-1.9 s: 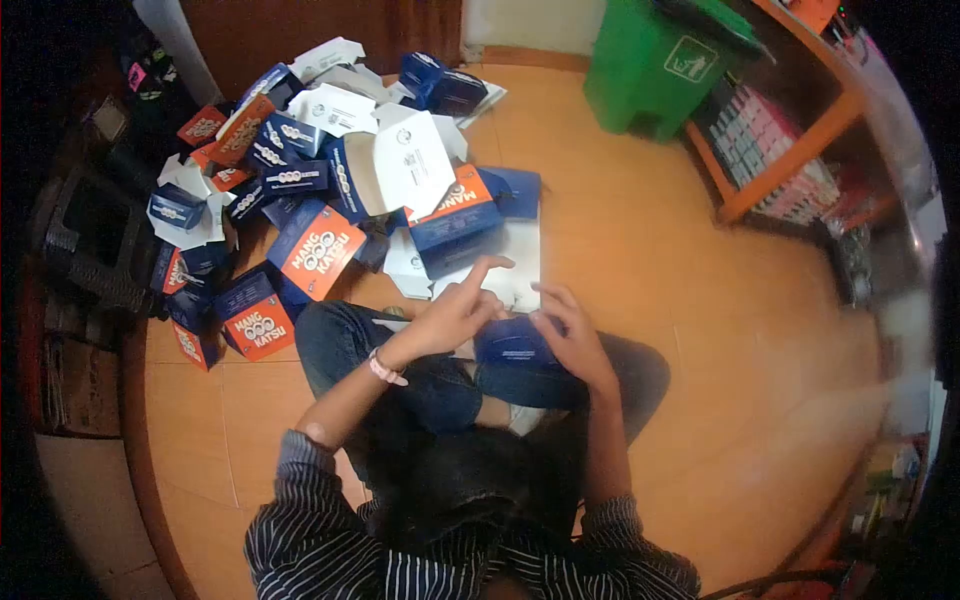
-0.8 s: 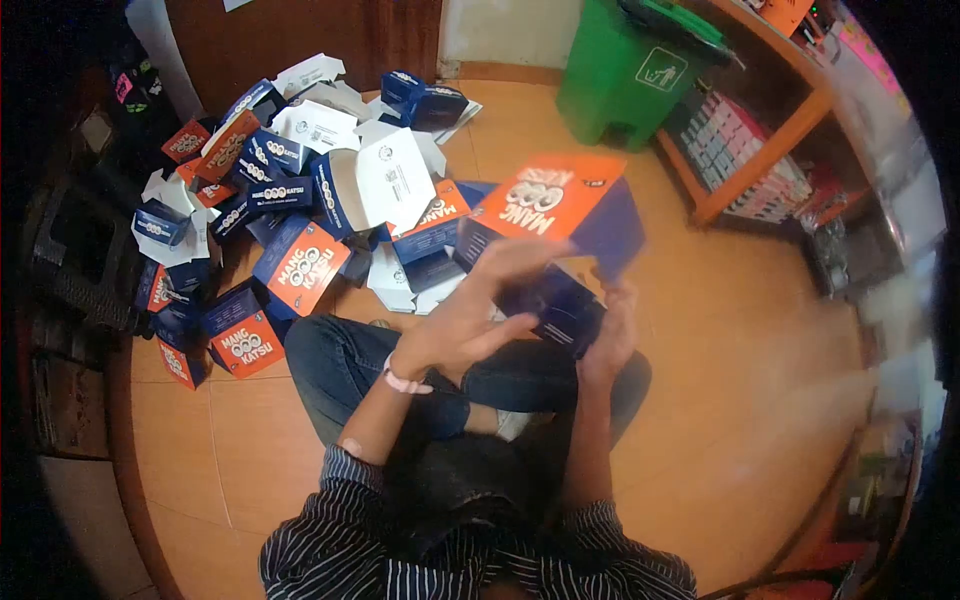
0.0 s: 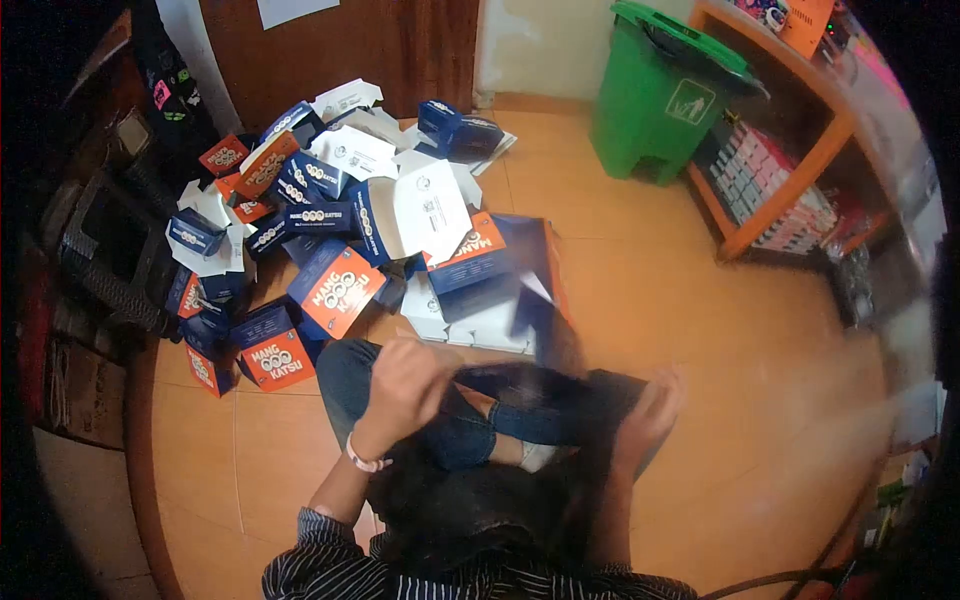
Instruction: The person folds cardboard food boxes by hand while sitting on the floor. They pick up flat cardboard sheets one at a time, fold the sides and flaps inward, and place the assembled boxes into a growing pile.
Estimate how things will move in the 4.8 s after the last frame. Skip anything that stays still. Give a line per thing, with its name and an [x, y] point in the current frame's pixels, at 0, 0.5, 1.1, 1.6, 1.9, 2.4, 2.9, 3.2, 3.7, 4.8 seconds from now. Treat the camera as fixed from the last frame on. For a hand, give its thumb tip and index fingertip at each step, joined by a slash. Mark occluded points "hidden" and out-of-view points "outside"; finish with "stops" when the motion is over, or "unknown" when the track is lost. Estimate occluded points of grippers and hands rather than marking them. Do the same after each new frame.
navy and orange food box: [518, 357] [531, 406] [540, 412] [539, 386] [550, 344] [363, 126] [374, 135] stops
navy and orange food box: hidden hidden hidden hidden hidden [501, 320] [504, 319] [501, 313] [509, 315] [523, 325]
left hand: [453, 376]/[457, 363] [505, 432]/[507, 425] [519, 410]/[521, 378] [501, 379]/[476, 333] [523, 375]/[502, 336] [391, 195]/[360, 162] [492, 347]/[509, 326] [496, 325]/[501, 317] [514, 319]/[517, 304] [538, 326]/[498, 289]
right hand: [640, 378]/[642, 367] [554, 415]/[552, 385] [556, 406]/[567, 387] [581, 383]/[587, 392] [572, 372]/[580, 385] [548, 372]/[552, 335] [602, 377]/[608, 361] [585, 382]/[590, 367] [580, 363]/[605, 348] [614, 351]/[613, 369]

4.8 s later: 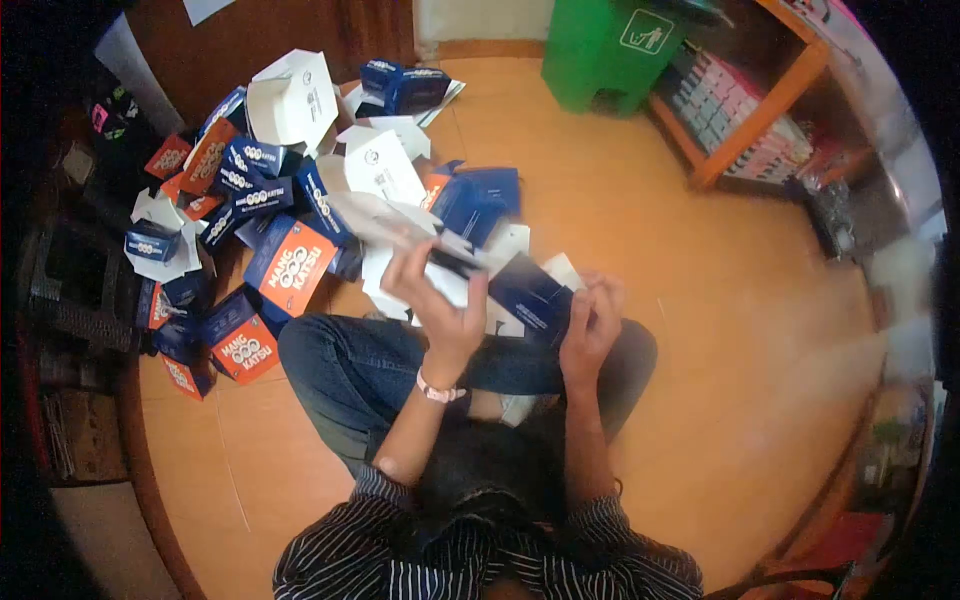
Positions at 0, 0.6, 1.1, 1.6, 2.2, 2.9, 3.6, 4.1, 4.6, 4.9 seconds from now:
navy and orange food box: [477, 273] [564, 214] [511, 244] [484, 341] [486, 353] [526, 279] [410, 183] [192, 293] stops
left hand: [482, 272]/[432, 238] [550, 329]/[577, 289] [441, 294]/[452, 282] [463, 342]/[460, 324] [478, 349]/[473, 317] [505, 344]/[501, 315] [403, 247]/[383, 198] [475, 325]/[475, 307] [446, 313]/[451, 292] [444, 309]/[447, 289]
right hand: [574, 291]/[576, 311] [623, 284]/[603, 283] [637, 296]/[648, 276] [516, 331]/[519, 323] [496, 344]/[498, 339] [540, 313]/[547, 330] [489, 308]/[486, 270] [559, 316]/[566, 291] [528, 339]/[532, 319] [515, 348]/[517, 330]

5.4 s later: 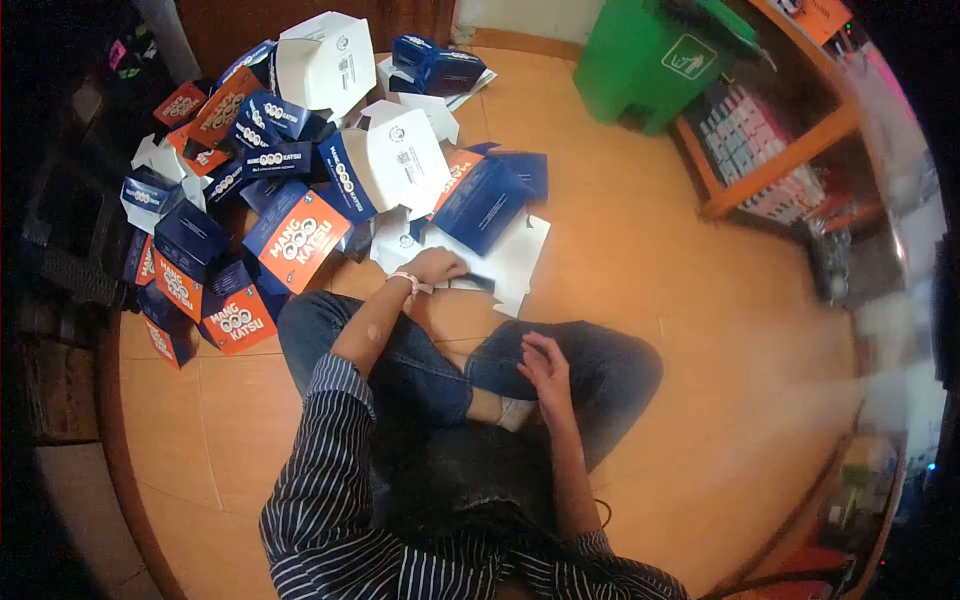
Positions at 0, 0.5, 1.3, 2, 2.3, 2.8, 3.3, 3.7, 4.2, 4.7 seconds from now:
navy and orange food box: [477, 261] [478, 268] [478, 273] [471, 275] [471, 275] [468, 250] [496, 342] [518, 319] [605, 231] [585, 235]
left hand: [463, 283]/[463, 277] [485, 290]/[498, 276] [511, 302]/[533, 269] [502, 302]/[523, 269] [501, 301]/[521, 272] [505, 220]/[499, 223] [518, 317]/[514, 320] [486, 320]/[481, 305] [585, 331]/[595, 319] [486, 249]/[480, 205]
right hand: [526, 353]/[526, 336] [512, 345]/[519, 336] [527, 287]/[552, 264] [521, 289]/[546, 264] [520, 292]/[546, 265] [580, 293]/[609, 281] [545, 322]/[539, 304] [599, 307]/[590, 310] [645, 331]/[626, 318] [669, 323]/[656, 297]

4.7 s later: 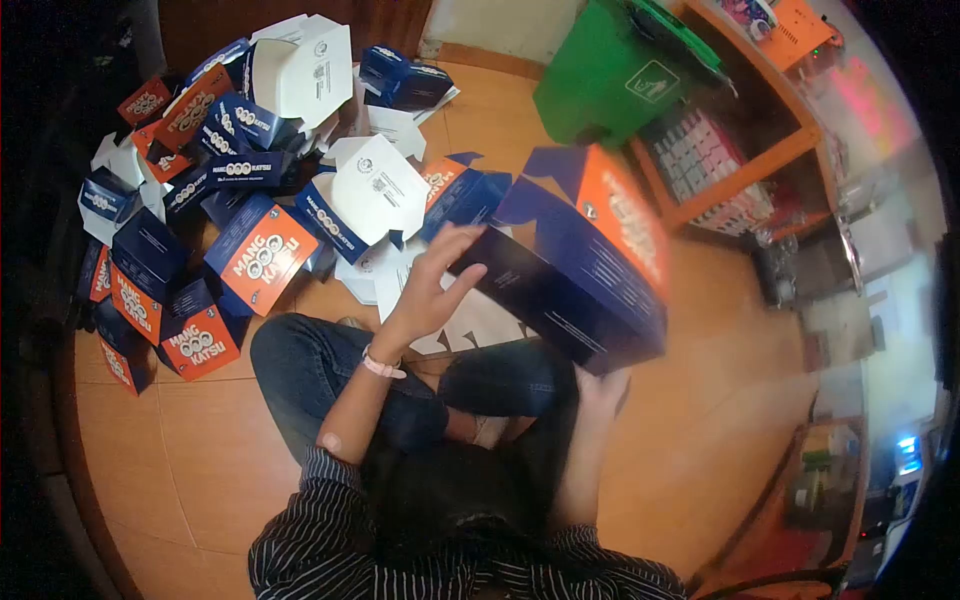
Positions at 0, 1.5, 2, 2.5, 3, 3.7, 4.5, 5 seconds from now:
navy and orange food box: [578, 262] [560, 305] [377, 68] [173, 178] stops
navy and orange food box: [458, 307] [458, 307] [458, 307] [475, 294] [497, 355] [508, 373] [647, 279] [597, 292]
left hand: [480, 275]/[476, 231] [510, 317]/[501, 305] [439, 161]/[416, 100] [470, 326]/[479, 315] [470, 377]/[485, 362] [498, 361]/[491, 363] [570, 354]/[576, 336] [485, 319]/[490, 294]
right hand: [644, 339]/[629, 315] [579, 326]/[578, 347] [535, 351]/[546, 318] [572, 363]/[584, 342] [548, 330]/[555, 312] [517, 356]/[513, 342] [610, 341]/[596, 331] [628, 340]/[632, 324]

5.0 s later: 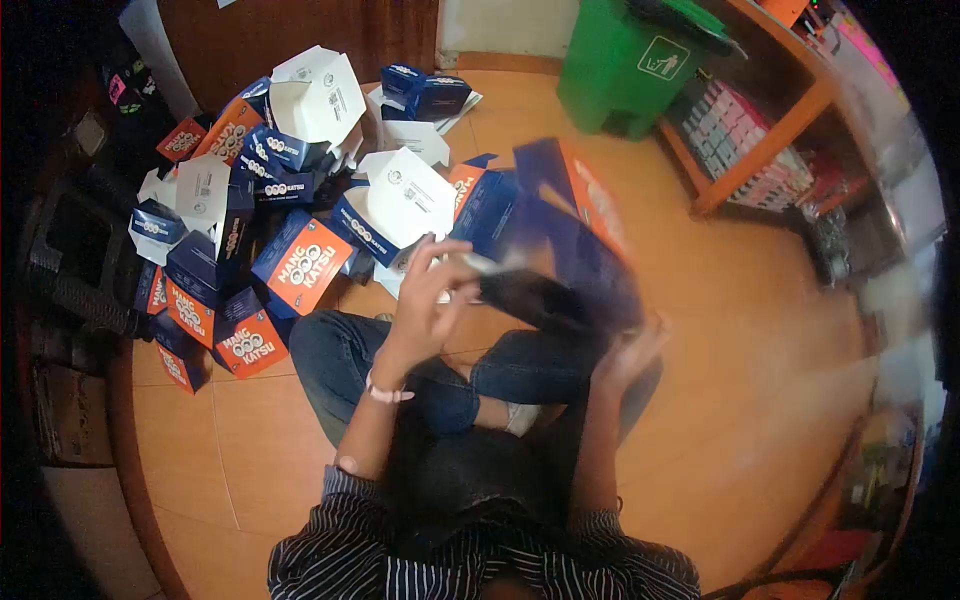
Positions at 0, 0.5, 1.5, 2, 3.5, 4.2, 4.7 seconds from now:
navy and orange food box: [562, 255] [503, 350] [528, 266] [206, 57] hidden hidden hidden
navy and orange food box: [460, 274] [460, 274] [460, 274] [460, 274] [500, 280] [534, 300] [515, 339]
left hand: [475, 296]/[477, 272] [480, 344]/[481, 350] [514, 335]/[510, 301] [403, 155]/[390, 132] [503, 340]/[512, 323] [519, 293]/[516, 297] [498, 331]/[501, 317]
right hand: [644, 317]/[650, 301] [550, 345]/[546, 328] [550, 308]/[553, 316] [541, 299]/[560, 261] [578, 347]/[595, 325] [596, 317]/[615, 298] [538, 322]/[536, 299]

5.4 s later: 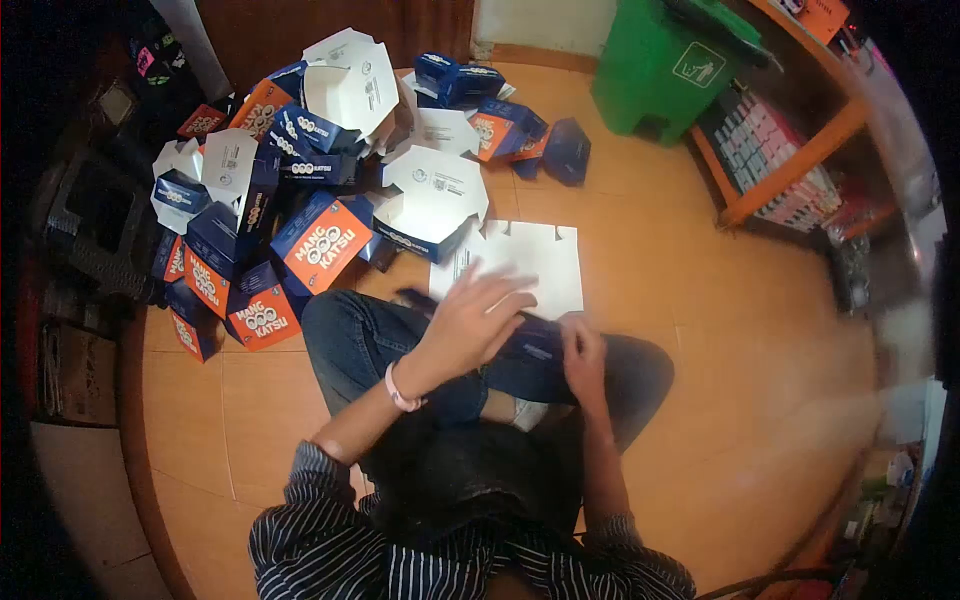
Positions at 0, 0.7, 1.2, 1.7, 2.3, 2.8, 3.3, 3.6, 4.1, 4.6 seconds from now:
navy and orange food box: [502, 330] [611, 248] [565, 234] [513, 335] [506, 349] [503, 338] [521, 260] [400, 74] [249, 76] hidden
left hand: [509, 326]/[517, 304] [567, 325]/[571, 308] [475, 270]/[481, 252] [488, 336]/[485, 328] [494, 321]/[490, 309] [487, 310]/[473, 289] [515, 328]/[510, 298] [394, 161]/[383, 124] [509, 342]/[522, 302] [538, 314]/[537, 310]
right hand: [561, 327]/[558, 329] [630, 323]/[617, 317] [674, 320]/[676, 300] [573, 335]/[566, 329] [512, 339]/[507, 317] [541, 327]/[539, 335] [562, 303]/[565, 322] [509, 348]/[523, 297] [598, 354]/[619, 319] [606, 370]/[628, 345]

